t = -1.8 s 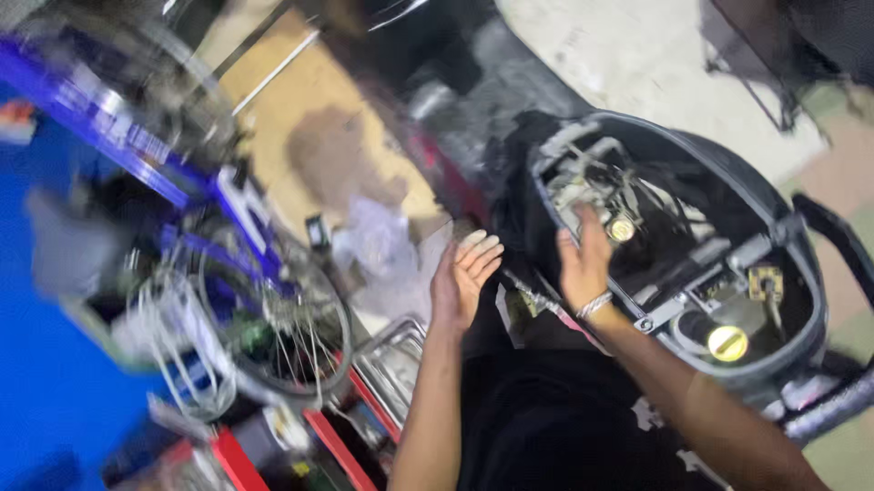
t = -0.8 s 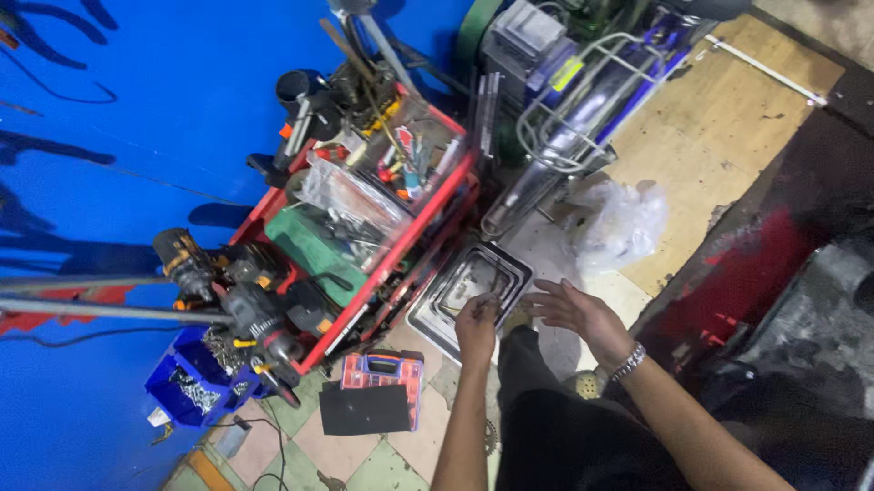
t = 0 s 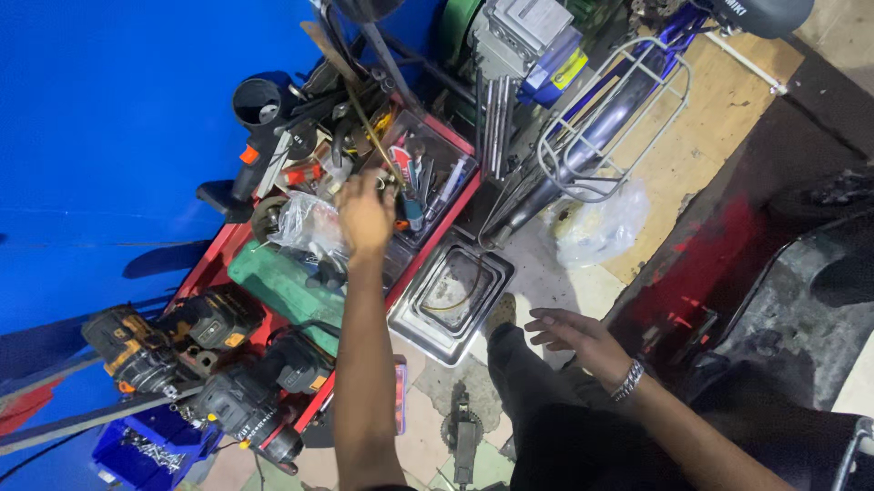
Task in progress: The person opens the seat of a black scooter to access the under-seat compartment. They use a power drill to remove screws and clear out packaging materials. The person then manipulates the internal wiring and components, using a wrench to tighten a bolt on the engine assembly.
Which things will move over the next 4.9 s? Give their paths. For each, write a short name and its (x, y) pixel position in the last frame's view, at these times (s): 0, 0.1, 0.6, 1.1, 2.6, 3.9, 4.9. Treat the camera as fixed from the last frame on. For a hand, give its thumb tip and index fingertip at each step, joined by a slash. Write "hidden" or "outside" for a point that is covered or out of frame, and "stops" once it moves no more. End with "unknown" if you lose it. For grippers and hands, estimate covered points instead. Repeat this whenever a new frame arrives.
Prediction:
dark metal socket tube: (382, 184) (347, 198) (357, 192) hidden hidden outside (539, 318)
left hand: (388, 190)/(377, 179) (365, 187)/(354, 180) (369, 188)/(367, 189) (392, 195)/(386, 194) (389, 196)/(367, 190) outside (568, 333)/(559, 327)
right hand: (551, 321)/(536, 317) (552, 317)/(537, 313) (557, 317)/(542, 309) (552, 312)/(536, 306) (558, 322)/(543, 309) outside (624, 377)/(612, 329)

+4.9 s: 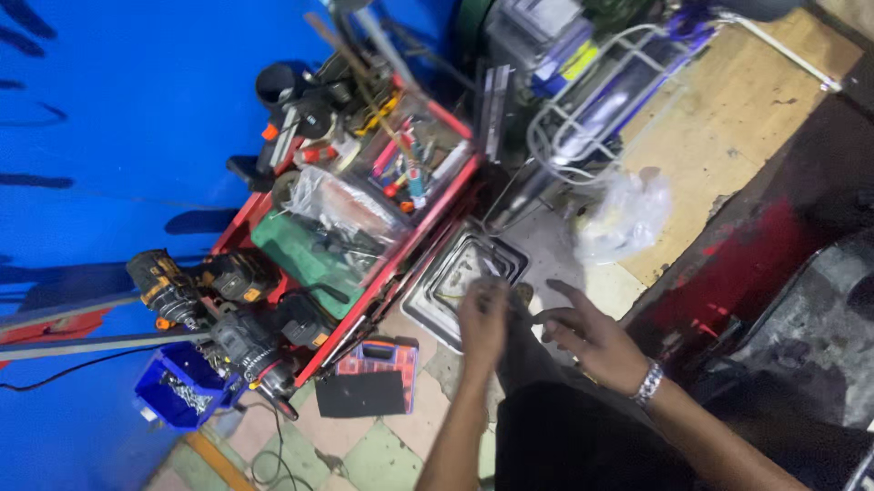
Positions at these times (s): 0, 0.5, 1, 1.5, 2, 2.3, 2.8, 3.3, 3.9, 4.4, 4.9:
silver tubular socket wrench: hidden hidden hidden (513, 235) outside outside outside hidden hidden hidden hidden
dark metal socket tube: (485, 273) (362, 234) (420, 245) (495, 259) outside outside hidden hidden hidden hidden hidden
left hand: (508, 286)/(505, 284) (375, 219)/(369, 224) (390, 235)/(370, 230) (509, 259)/(507, 238) outside outside outside (757, 433)/(765, 430) (752, 425)/(749, 419) (755, 432)/(748, 424) (762, 443)/(754, 430)
right hand: (554, 329)/(553, 286) (485, 297)/(482, 278) (469, 290)/(470, 272) (540, 281)/(543, 238) outside outside outside outside outside outside (766, 457)/(751, 450)

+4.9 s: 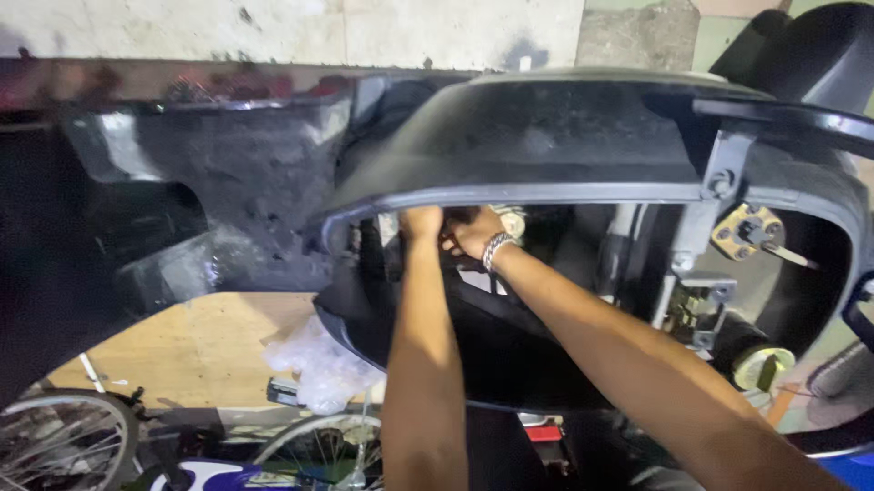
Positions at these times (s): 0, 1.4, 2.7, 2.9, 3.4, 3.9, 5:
black-handled screwdriver: hidden (426, 278) (443, 259) hidden hidden hidden hidden
left hand: (435, 177)/(426, 175) (438, 271)/(426, 263) (450, 255)/(442, 249) (460, 221)/(455, 212) (435, 155)/(433, 156) (422, 153)/(418, 155) (428, 190)/(419, 184)
right hand: (454, 222)/(457, 214) (412, 191)/(414, 189) (456, 169)/(461, 156) (458, 164)/(460, 153) (480, 188)/(476, 182) (480, 221)/(484, 213) (427, 182)/(433, 184)

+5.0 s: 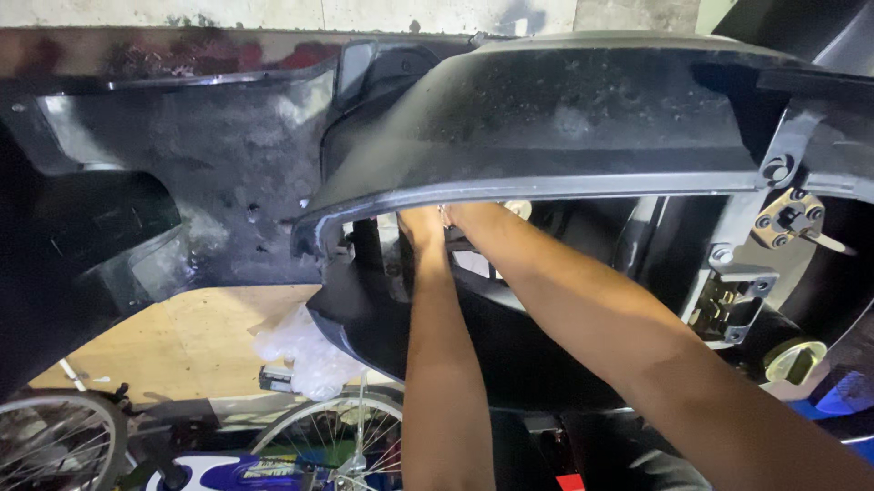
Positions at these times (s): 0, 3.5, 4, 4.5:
right hand: (424, 169)/(430, 170) (469, 207)/(474, 204) stops

